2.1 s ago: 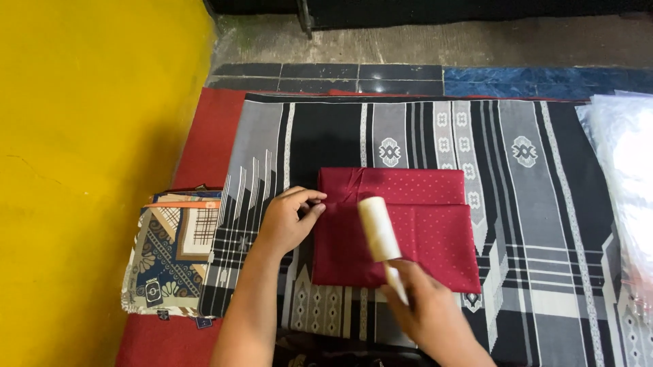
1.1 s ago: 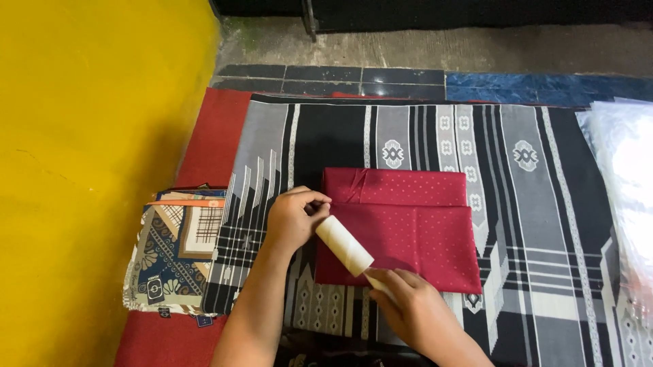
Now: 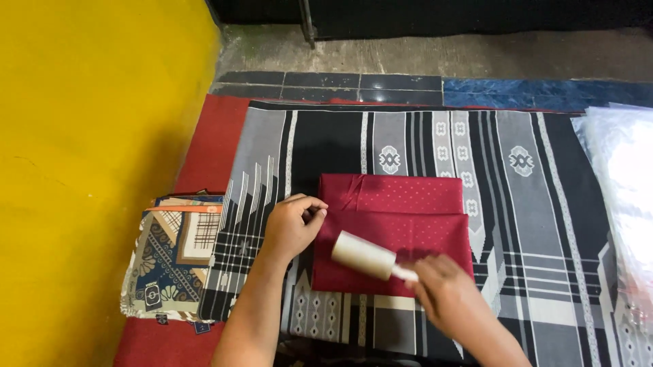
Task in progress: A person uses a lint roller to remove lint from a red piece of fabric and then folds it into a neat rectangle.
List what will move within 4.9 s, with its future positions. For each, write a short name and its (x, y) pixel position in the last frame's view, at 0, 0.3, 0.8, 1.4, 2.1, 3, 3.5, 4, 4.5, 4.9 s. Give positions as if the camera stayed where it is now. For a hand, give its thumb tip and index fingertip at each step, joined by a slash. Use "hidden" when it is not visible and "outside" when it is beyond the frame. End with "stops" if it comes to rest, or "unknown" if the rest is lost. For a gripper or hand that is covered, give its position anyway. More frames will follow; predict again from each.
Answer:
white lint roller: (370, 259) (362, 287) (438, 279) (435, 284) (438, 292) (487, 257) (384, 204) (453, 201) (462, 213) (384, 206)
left hand: (320, 213)/(324, 210) (321, 214)/(324, 209) (322, 210)/(324, 205) (353, 263)/(342, 224) (352, 262)/(343, 224) (363, 254)/(356, 219) (367, 204)/(361, 174) (365, 205)/(356, 175) (365, 205)/(356, 175) (308, 180)/(306, 159)
right hand: (415, 283)/(416, 278) (398, 332)/(394, 313) (437, 337)/(439, 318) (437, 341)/(438, 322) (440, 352)/(440, 332) (474, 304)/(480, 289) (383, 245)/(387, 230) (443, 248)/(450, 233) (457, 254)/(464, 243) (381, 249)/(383, 234)

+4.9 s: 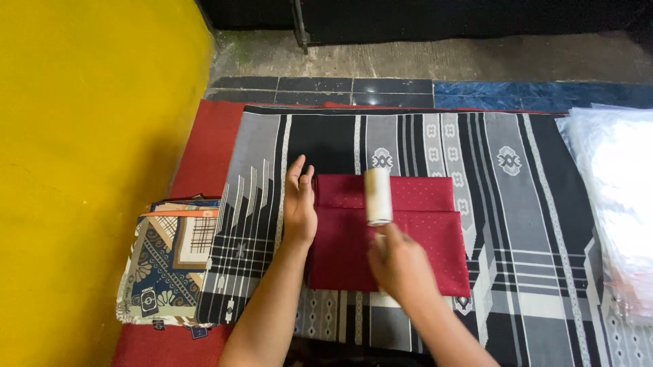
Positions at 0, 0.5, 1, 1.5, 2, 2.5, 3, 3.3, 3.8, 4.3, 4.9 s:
white lint roller: (380, 206) (370, 207) (335, 207) (328, 205) (386, 190) (389, 183) (374, 190) (380, 188) (425, 195) (327, 187) (335, 195)
left hand: (305, 181)/(302, 160) (295, 181)/(301, 158) (292, 182)/(298, 158) (287, 182)/(287, 158) (333, 197)/(336, 181) (331, 198)/(332, 176) (330, 198)/(330, 176) (329, 197)/(331, 175) (321, 181)/(317, 159) (296, 175)/(290, 157) (306, 179)/(321, 161)
right hand: (378, 248)/(380, 233) (370, 250)/(372, 231) (338, 249)/(337, 232) (333, 248)/(332, 232) (383, 231)/(385, 219) (390, 224)/(395, 216) (377, 227)/(377, 221) (385, 227)/(387, 222) (418, 233)/(423, 224) (323, 228)/(329, 217) (335, 234)/(339, 226)

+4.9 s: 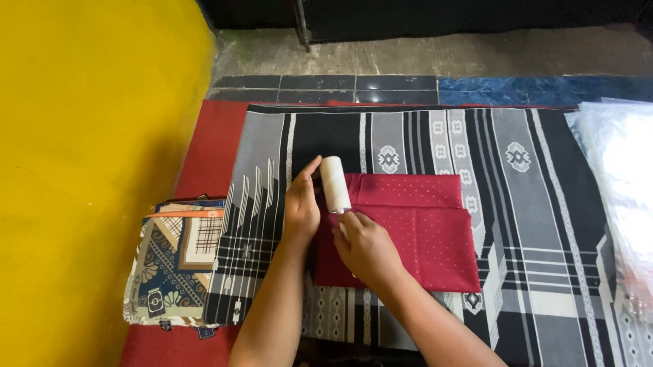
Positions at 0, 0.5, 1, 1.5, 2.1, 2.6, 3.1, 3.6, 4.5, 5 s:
white lint roller: (336, 192) (383, 180) (381, 194) (430, 186) (399, 186) (385, 196) (479, 191) (419, 189) (513, 188) (513, 188)
left hand: (306, 176)/(321, 158) (338, 192)/(336, 171) (338, 195)/(337, 168) (336, 195)/(345, 176) (336, 195)/(345, 176) (352, 198)/(359, 179) (351, 205)/(346, 180) (351, 203)/(345, 178) (340, 193)/(340, 161) (335, 195)/(340, 185)
right hand: (337, 232)/(340, 223) (381, 218)/(387, 211) (381, 236)/(383, 225) (427, 225)/(432, 218) (401, 227)/(406, 219) (389, 232)/(390, 229) (473, 228)/(479, 219) (432, 230)/(433, 220) (448, 199)/(448, 180) (445, 191)/(453, 160)

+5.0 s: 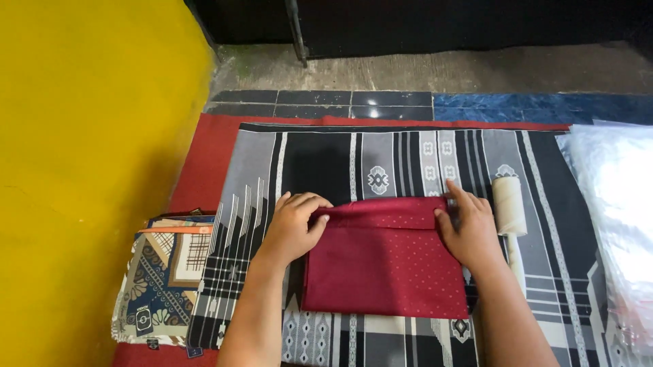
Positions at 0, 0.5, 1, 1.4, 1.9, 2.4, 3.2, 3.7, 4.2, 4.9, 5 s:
red dotted fabric: (385, 256) (384, 266) (382, 270) (387, 256) (387, 256) (386, 252) (392, 252) (391, 248) (388, 245) (386, 249) (386, 252)
left hand: (326, 218)/(331, 208) (337, 236)/(336, 213) (347, 242)/(334, 229) (349, 238)/(330, 179) (334, 226)/(331, 171) (329, 206)/(303, 166) (399, 216)/(402, 197) (372, 197)/(371, 185) (335, 203)/(321, 185) (324, 207)/(334, 197) (323, 211)/(337, 193)
right hand: (440, 215)/(447, 184) (437, 233)/(437, 225) (453, 270)/(424, 247) (440, 204)/(444, 216) (434, 202)/(446, 204) (428, 203)/(443, 196) (440, 205)/(453, 200) (440, 199)/(449, 192) (435, 195)/(445, 173) (442, 203)/(432, 188) (443, 203)/(434, 199)

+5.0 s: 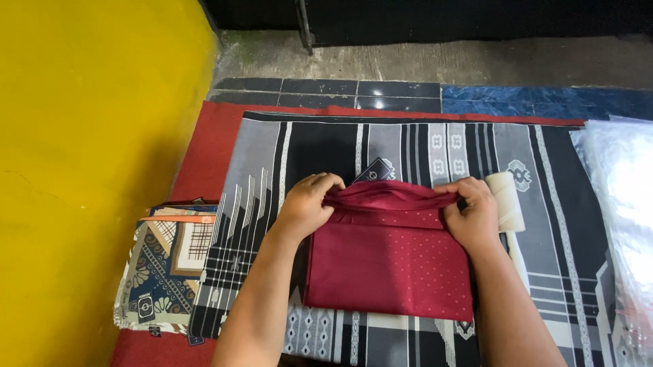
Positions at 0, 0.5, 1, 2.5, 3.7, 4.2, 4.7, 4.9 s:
white lint roller: (507, 211) (507, 211) (507, 211) (507, 211) (505, 207) (457, 198) (440, 197) (425, 224)
red dotted fabric: (389, 248) (388, 244) (387, 243) (385, 226) stops
left hand: (326, 204)/(341, 187) (334, 200)/(334, 189) (330, 232)/(327, 229) (316, 189)/(311, 177) (376, 216)/(370, 179) (375, 219)/(369, 182) (374, 224)/(375, 184) (374, 288)/(362, 261)
right hand: (448, 199)/(440, 195) (441, 196)/(444, 188) (434, 243)/(447, 239) (445, 185)/(449, 173) (446, 239)/(457, 221) (462, 258)/(466, 233) (451, 253)/(455, 229) (445, 281)/(464, 241)

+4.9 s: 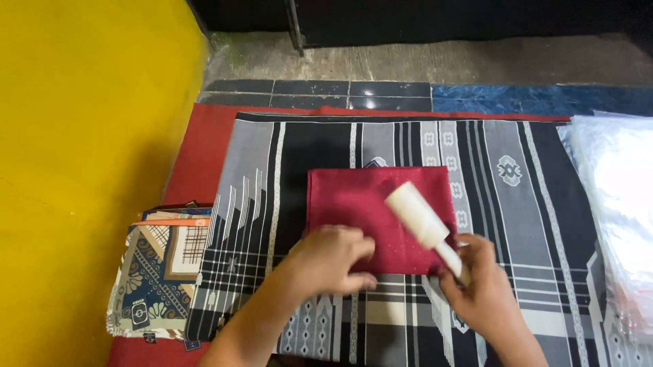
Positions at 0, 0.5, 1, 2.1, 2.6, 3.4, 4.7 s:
white lint roller: (423, 222) (413, 251) (430, 314) (460, 251) (454, 251) (470, 260) (412, 279)
red dotted fabric: (381, 220) (386, 221) (391, 280) stops
left hand: (375, 285)/(362, 259) (338, 270)/(346, 267) (345, 340)/(342, 336) (364, 266)/(348, 226) (356, 260)/(347, 225) (368, 276)/(359, 238) (367, 277)/(371, 242)
right hand: (443, 277)/(461, 238) (457, 291)/(455, 242) (462, 356)/(467, 317) (461, 305)/(472, 287) (457, 304)/(464, 283) (472, 312)/(480, 299) (427, 330)/(430, 316)

